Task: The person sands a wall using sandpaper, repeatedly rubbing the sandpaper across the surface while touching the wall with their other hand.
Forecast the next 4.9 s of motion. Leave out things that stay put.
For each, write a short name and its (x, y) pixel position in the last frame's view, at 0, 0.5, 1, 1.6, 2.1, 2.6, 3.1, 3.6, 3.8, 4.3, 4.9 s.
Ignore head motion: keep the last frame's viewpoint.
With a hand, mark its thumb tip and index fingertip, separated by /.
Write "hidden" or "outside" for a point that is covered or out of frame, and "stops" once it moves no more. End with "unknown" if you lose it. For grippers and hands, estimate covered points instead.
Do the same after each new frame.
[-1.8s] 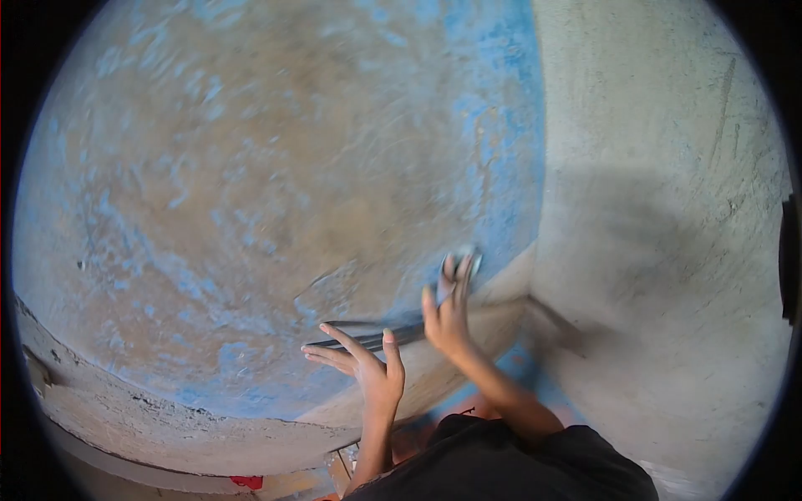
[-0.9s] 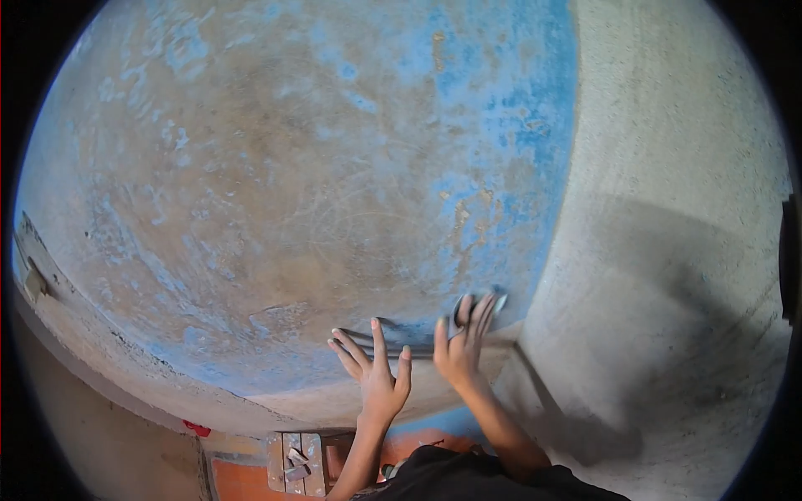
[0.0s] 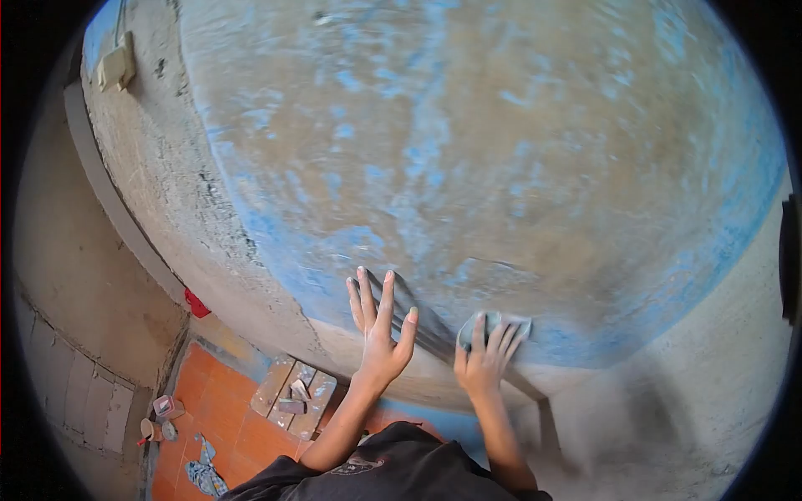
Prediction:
folded pale blue-green sandpaper: (494, 331) (369, 288) (320, 292) (351, 280) (438, 310) (487, 339) (525, 346) (571, 357) (637, 327) (645, 303) (637, 250)
left hand: (410, 314)/(387, 274) (308, 296)/(291, 261) (290, 307)/(284, 273) (286, 310)/(285, 276) (300, 310)/(298, 271) (339, 321)/(336, 279) (420, 344)/(425, 302) (534, 368)/(545, 327) (546, 360)/(554, 321) (551, 355)/(546, 318) (481, 338)/(469, 303)
right hand: (456, 343)/(476, 312) (343, 309)/(347, 273) (307, 312)/(298, 275) (325, 296)/(334, 263) (400, 298)/(435, 285) (449, 327)/(491, 328) (491, 340)/(524, 337) (548, 351)/(579, 344) (599, 323)/(639, 316) (610, 306)/(653, 282) (585, 273)/(617, 224)

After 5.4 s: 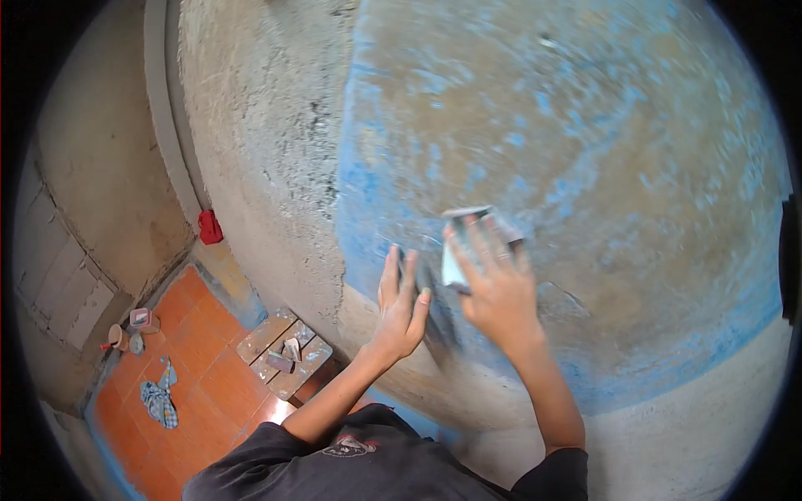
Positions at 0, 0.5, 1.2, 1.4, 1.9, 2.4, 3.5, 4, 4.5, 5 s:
folded pale blue-green sandpaper: (477, 244) (378, 228) (437, 284) (462, 316) (443, 309) (431, 300) (397, 283) (417, 316) (442, 333) (448, 339)
left hand: (423, 294)/(412, 256) (399, 263)/(382, 219) (475, 300)/(418, 274) (491, 328)/(446, 305) (468, 314)/(435, 295) (453, 307)/(421, 286) (427, 297)/(392, 271) (448, 331)/(416, 307) (466, 341)/(434, 319) (473, 336)/(437, 322)
right hand: (459, 283)/(450, 231) (386, 273)/(374, 247) (547, 321)/(543, 302) (550, 325)/(544, 310) (550, 338)/(543, 326) (554, 343)/(547, 328) (468, 299)/(484, 275) (550, 324)/(571, 302) (545, 341)/(561, 318) (538, 365)/(539, 341)

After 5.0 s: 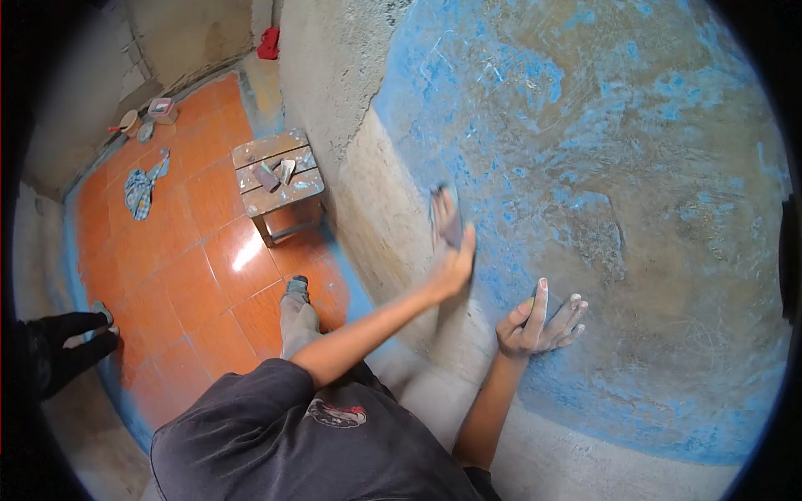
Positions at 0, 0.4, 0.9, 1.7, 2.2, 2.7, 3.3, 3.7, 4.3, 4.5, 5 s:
folded pale blue-green sandpaper: (446, 215) (472, 263) (465, 220) (488, 252) (530, 187) (575, 126) (469, 129) (507, 91) (511, 122) (579, 150) (565, 218)
left hand: (475, 228)/(445, 191) (498, 291)/(471, 248) (496, 237)/(464, 196) (511, 283)/(490, 236) (551, 236)/(537, 171) (581, 198)/(582, 123) (461, 160)/(493, 122) (445, 98)/(533, 92) (487, 54)/(524, 31) (471, 72)/(502, 43) (459, 97)/(489, 67)
right hand: (528, 304)/(545, 278) (525, 317)/(529, 294) (524, 317)/(520, 299) (530, 320)/(524, 303) (532, 323)/(534, 305) (533, 305)/(543, 287) (456, 159)/(489, 143) (457, 132)/(488, 121) (487, 138)/(545, 118) (525, 119)/(596, 114) (497, 153)/(564, 186)

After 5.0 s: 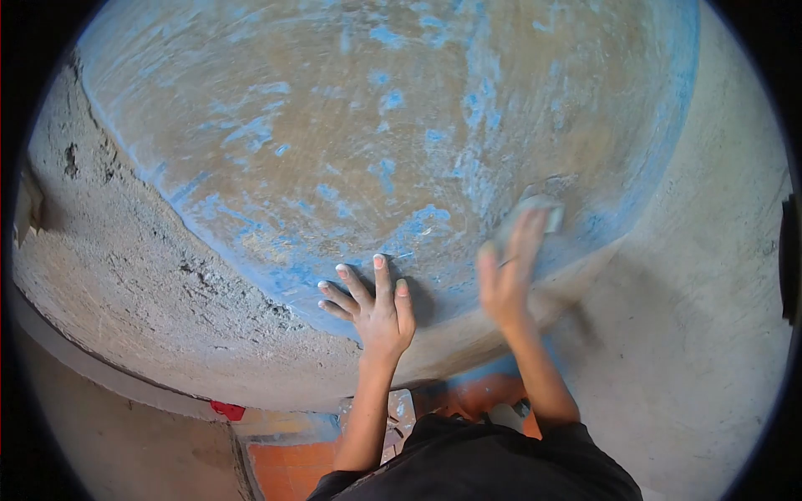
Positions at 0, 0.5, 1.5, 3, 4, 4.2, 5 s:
folded pale blue-green sandpaper: (529, 223) (568, 237) (619, 189) (528, 33) hidden hidden outside
left hand: (400, 287)/(376, 256) (420, 280)/(377, 248) (554, 224)/(520, 191) (377, 57)/outside (332, 47)/outside (302, 60)/(228, 12) (316, 60)/(246, 1)
right hand: (464, 267)/(503, 218) (515, 255)/(547, 221) (607, 208)/(630, 171) (541, 101)/outside unknown

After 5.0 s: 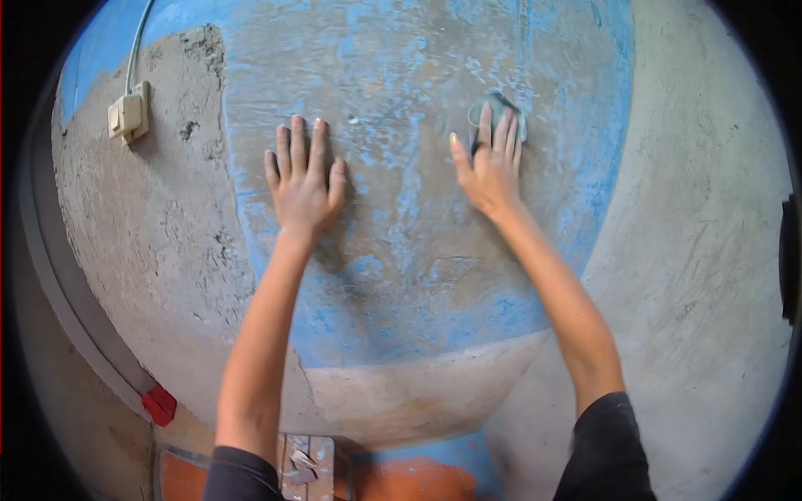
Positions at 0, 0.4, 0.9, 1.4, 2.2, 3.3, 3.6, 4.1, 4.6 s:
folded pale blue-green sandpaper: (497, 123) (503, 174) (545, 187) (527, 169) (449, 136) (393, 171) (431, 204) (426, 243) (481, 274)
left hand: (336, 161)/(318, 122) (415, 163)/(406, 121) (519, 157)/(521, 125) (502, 181)/(500, 148) (402, 245)/(413, 215) (351, 231)/(345, 199) (351, 232)/(346, 200) (353, 240)/(348, 208) (363, 240)/(348, 206)
right hand: (450, 145)/(485, 105) (496, 216)/(489, 167) (535, 214)/(541, 182) (524, 195)/(527, 158) (451, 165)/(439, 123) (388, 211)/(369, 177) (409, 238)/(407, 203) (411, 276)/(405, 243) (444, 300)/(473, 264)

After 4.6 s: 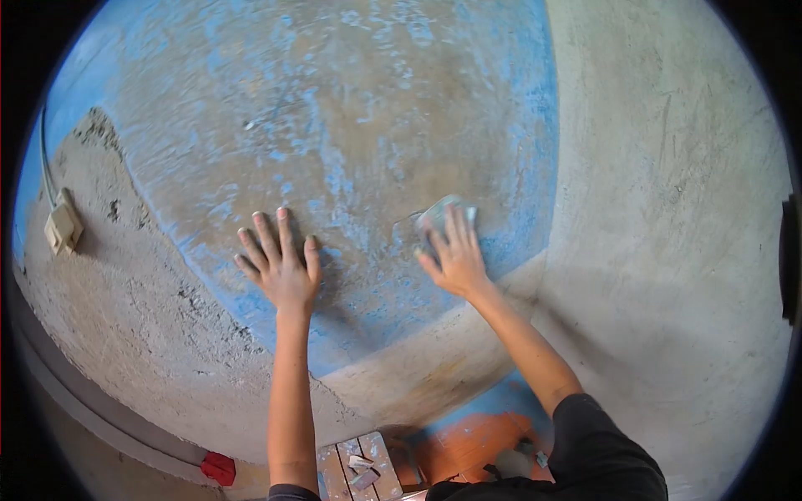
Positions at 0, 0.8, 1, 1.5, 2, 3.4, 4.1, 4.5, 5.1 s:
folded pale blue-green sandpaper: (446, 222) (520, 202) (537, 159) (544, 145) (544, 161) (365, 203) (429, 260) (410, 304) (452, 296)
left hand: (309, 237)/(280, 210) (481, 204)/(440, 190) (493, 211)/(462, 197) (493, 217)/(467, 201) (492, 220)/(464, 205) (337, 317)/(317, 297) (340, 318)/(312, 299) (356, 320)/(320, 304) (424, 301)/(399, 274)
right hand: (419, 262)/(435, 215) (494, 218)/(508, 191) (517, 175)/(524, 151) (529, 165)/(534, 143) (527, 175)/(536, 152) (344, 237)/(353, 192) (394, 282)/(419, 255) (372, 319)/(386, 294) (423, 308)/(443, 287)

